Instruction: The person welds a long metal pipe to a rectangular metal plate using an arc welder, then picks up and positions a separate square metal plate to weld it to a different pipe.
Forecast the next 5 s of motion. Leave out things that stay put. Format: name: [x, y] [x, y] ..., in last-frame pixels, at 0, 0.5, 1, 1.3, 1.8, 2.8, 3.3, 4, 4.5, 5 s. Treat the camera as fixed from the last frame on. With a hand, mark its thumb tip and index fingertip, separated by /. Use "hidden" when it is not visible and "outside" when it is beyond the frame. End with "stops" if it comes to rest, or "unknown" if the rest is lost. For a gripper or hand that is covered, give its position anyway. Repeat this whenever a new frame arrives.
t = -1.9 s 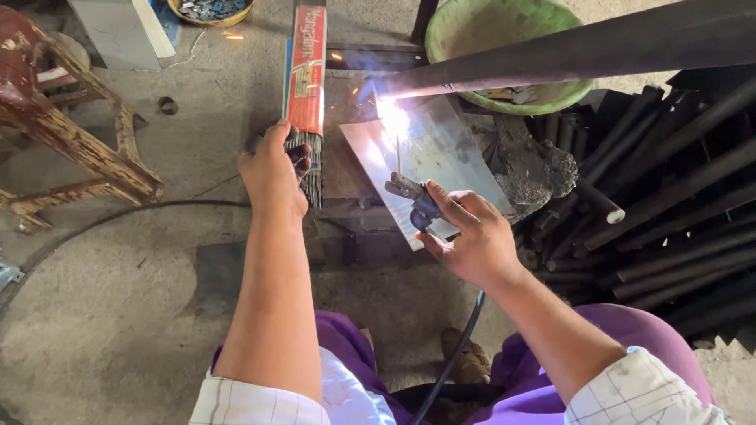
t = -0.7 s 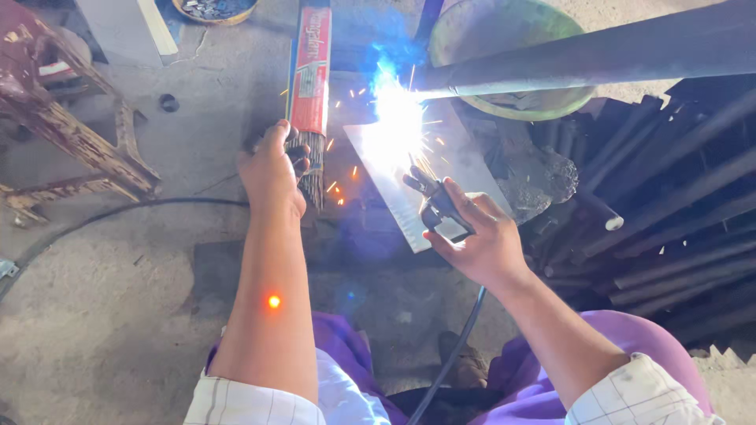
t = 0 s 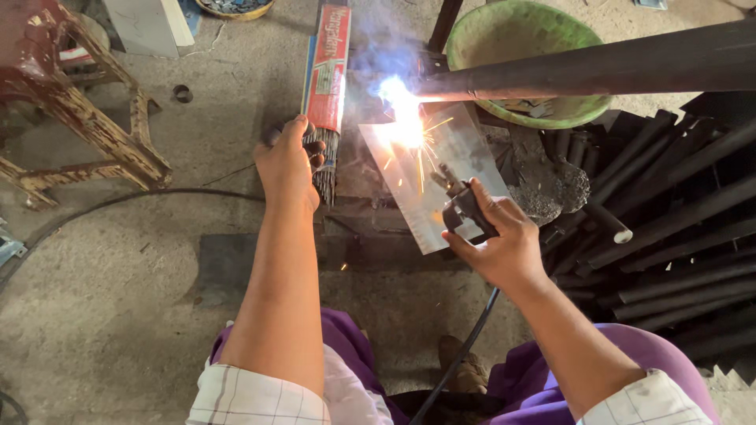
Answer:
black welding electrode holder with rod: [465, 205] [460, 211] [454, 209] [456, 210] [456, 212] [546, 175] [535, 172] [524, 176] stops
left hand: [301, 117]/[304, 127] [299, 117]/[302, 122] [291, 114]/[301, 105] [280, 113]/[293, 100] [278, 111]/[292, 105] [280, 123]/[289, 120] [305, 127]/[308, 124] [356, 181]/[350, 184] stops
right hand: [449, 235]/[474, 179] [447, 240]/[468, 184] [445, 244]/[462, 190] [444, 245]/[464, 189] [444, 246]/[465, 190] [537, 170]/[550, 160] [520, 175]/[539, 153] [502, 189]/[533, 155] [495, 193]/[528, 158] [497, 194]/[533, 159]

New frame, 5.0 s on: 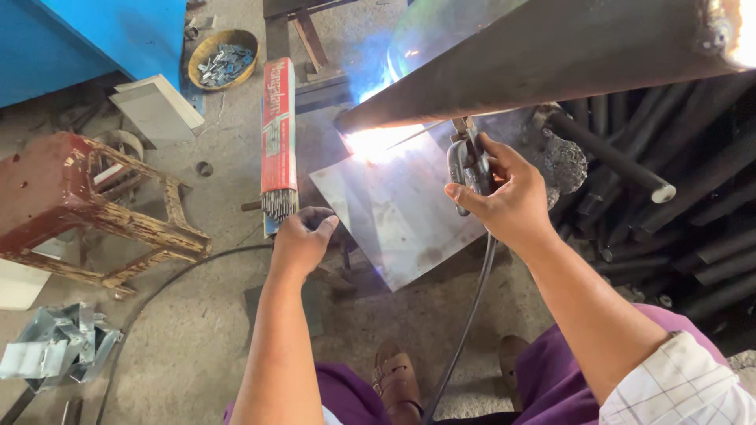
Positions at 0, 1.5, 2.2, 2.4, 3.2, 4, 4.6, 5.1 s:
black welding electrode holder with rod: [470, 163] [458, 171] [448, 177] [526, 144] [508, 147] [526, 155] [423, 192] [423, 194]
left hand: [333, 218]/[329, 220] [330, 218]/[327, 220] [299, 174]/[282, 166] [326, 140]/[284, 82] [288, 174]/[274, 157] [275, 186]/[275, 188] [311, 194]/[308, 192] [311, 194]/[308, 192]
right hand: [452, 188]/[482, 138] [439, 213]/[465, 149] [435, 214]/[466, 144] [526, 126]/[520, 109] [484, 191]/[536, 121] [501, 211]/[551, 130] [418, 240]/[429, 170] [417, 242]/[430, 172]

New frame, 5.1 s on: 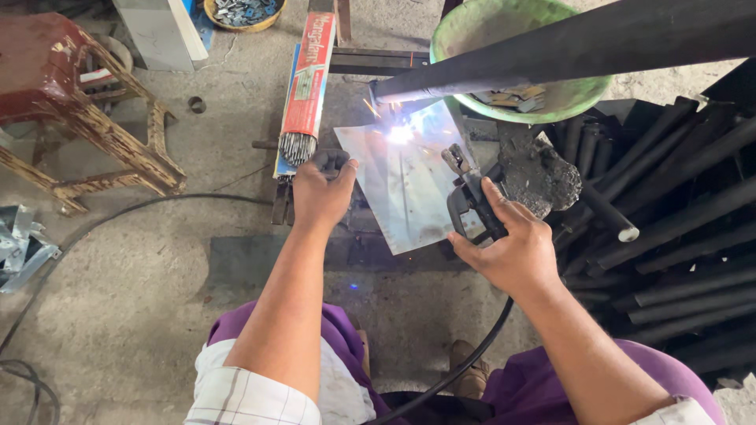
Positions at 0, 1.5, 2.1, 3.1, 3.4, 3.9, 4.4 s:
black welding electrode holder with rod: [475, 195] [538, 176] [641, 182] [537, 180] [517, 181] [501, 182] [522, 169]
long dark metal pipe with attached rectangular plate: [502, 65] [502, 65] [549, 53] [306, 111] [301, 136] [310, 137] [303, 137]
left hand: [353, 163]/[347, 161] [351, 136]/[343, 126] [520, 104]/[567, 35] [219, 64]/[204, 60] [196, 118]/[195, 120] stops
right hand: [454, 239]/[488, 176] [510, 203]/[553, 165] [685, 175]/[621, 176] [500, 222]/[553, 159] [486, 228]/[531, 166] [474, 228]/[515, 171] [512, 193]/[532, 172]

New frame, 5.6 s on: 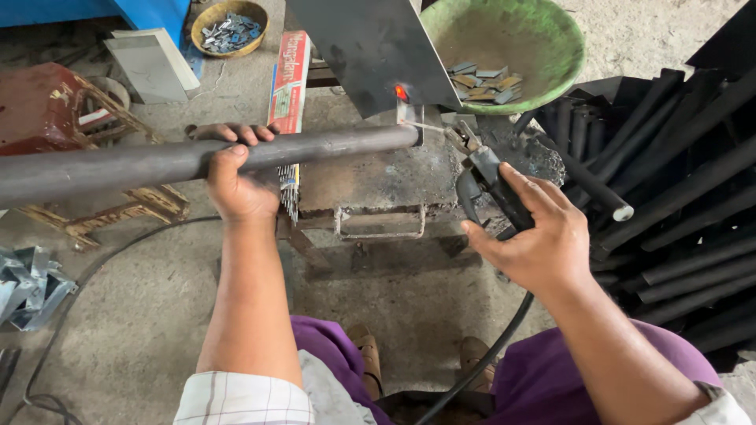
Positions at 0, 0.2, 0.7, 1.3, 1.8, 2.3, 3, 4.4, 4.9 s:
black welding electrode holder with rod: [488, 177] [484, 178] [510, 170] [499, 175] [507, 174] [499, 170] [502, 170] stops
long dark metal pipe with attached rectangular plate: [283, 150] [290, 147] [293, 146] [301, 149] [303, 146] stops
left hand: [240, 154]/[227, 134] [240, 155]/[228, 135] [247, 164]/[239, 135] [250, 166]/[241, 137] stops
right hand: [470, 227]/[506, 163] [466, 226]/[501, 164] [487, 215]/[527, 155] [483, 227]/[521, 165] [486, 223]/[527, 161] [483, 222]/[523, 161] [485, 220]/[522, 161] [487, 219]/[527, 158] [485, 216]/[521, 155]

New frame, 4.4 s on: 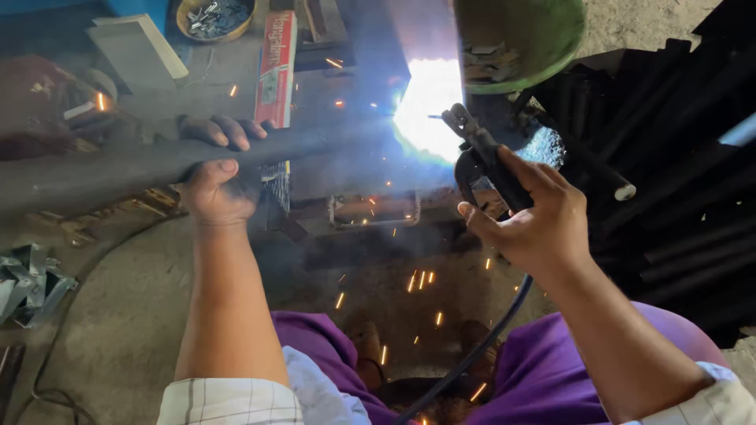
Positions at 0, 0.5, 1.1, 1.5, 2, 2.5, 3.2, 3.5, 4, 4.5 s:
black welding electrode holder with rod: [486, 157] [485, 157] [481, 158] [489, 149] [484, 162] [493, 149] [495, 133] [506, 124] [473, 157] [454, 156]
long dark metal pipe with attached rectangular plate: [283, 144] [283, 145] [279, 147] [283, 149] [284, 149] [280, 155] [296, 185] [428, 215] [462, 208] [463, 206]
left hand: [229, 168]/[218, 137] [231, 172]/[216, 141] [231, 173]/[216, 145] [233, 173]/[219, 145] [233, 173]/[222, 149] [233, 177]/[219, 148] [324, 180]/[302, 165] [458, 305]/[480, 268] [518, 293]/[533, 287] [515, 298]/[532, 287]
right hand: [470, 209]/[505, 145] [468, 206]/[498, 143] [467, 207]/[497, 146] [470, 210]/[500, 145] [469, 207]/[489, 145] [474, 202]/[512, 139] [477, 185]/[519, 128] [526, 158]/[529, 122] [489, 179]/[487, 146] [474, 174]/[475, 146]

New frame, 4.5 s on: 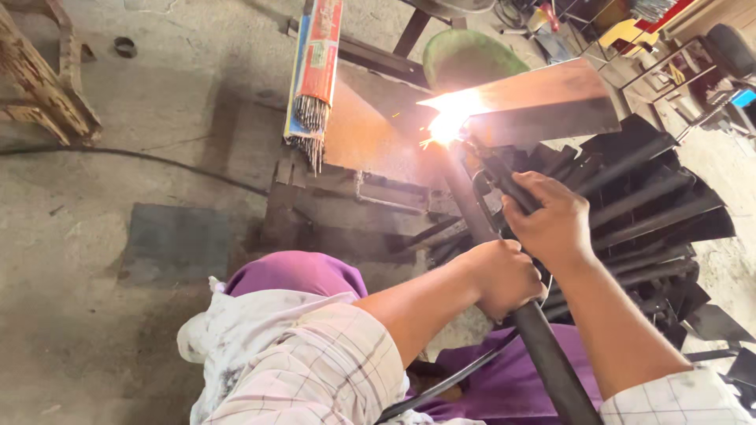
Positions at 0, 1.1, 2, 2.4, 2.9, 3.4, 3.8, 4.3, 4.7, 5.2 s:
black welding electrode holder with rod: [497, 176] [513, 165] [506, 174] [499, 178] [554, 164] [519, 174] [512, 176] [505, 177] [499, 180] [495, 182]
long dark metal pipe with attached rectangular plate: [478, 222] [486, 221] [475, 223] [474, 224] [484, 204] [461, 160] [477, 152] [468, 148] [458, 142] [447, 128]
left hand: [502, 309]/[519, 303] [513, 304]/[526, 301] [507, 306]/[517, 304] [502, 308]/[514, 305] [493, 269]/[522, 226] [477, 178]/[465, 160] [479, 176]/[469, 157] [476, 168]/[466, 145] [472, 161]/[461, 140] [468, 149]/[456, 124]
right hand: [509, 196]/[520, 174] [519, 188]/[530, 165] [516, 196]/[527, 174] [510, 200]/[520, 177] [555, 193]/[570, 175] [519, 200]/[534, 180] [511, 199]/[524, 181] [507, 200]/[517, 182] [502, 204]/[511, 185] [499, 205]/[508, 188]

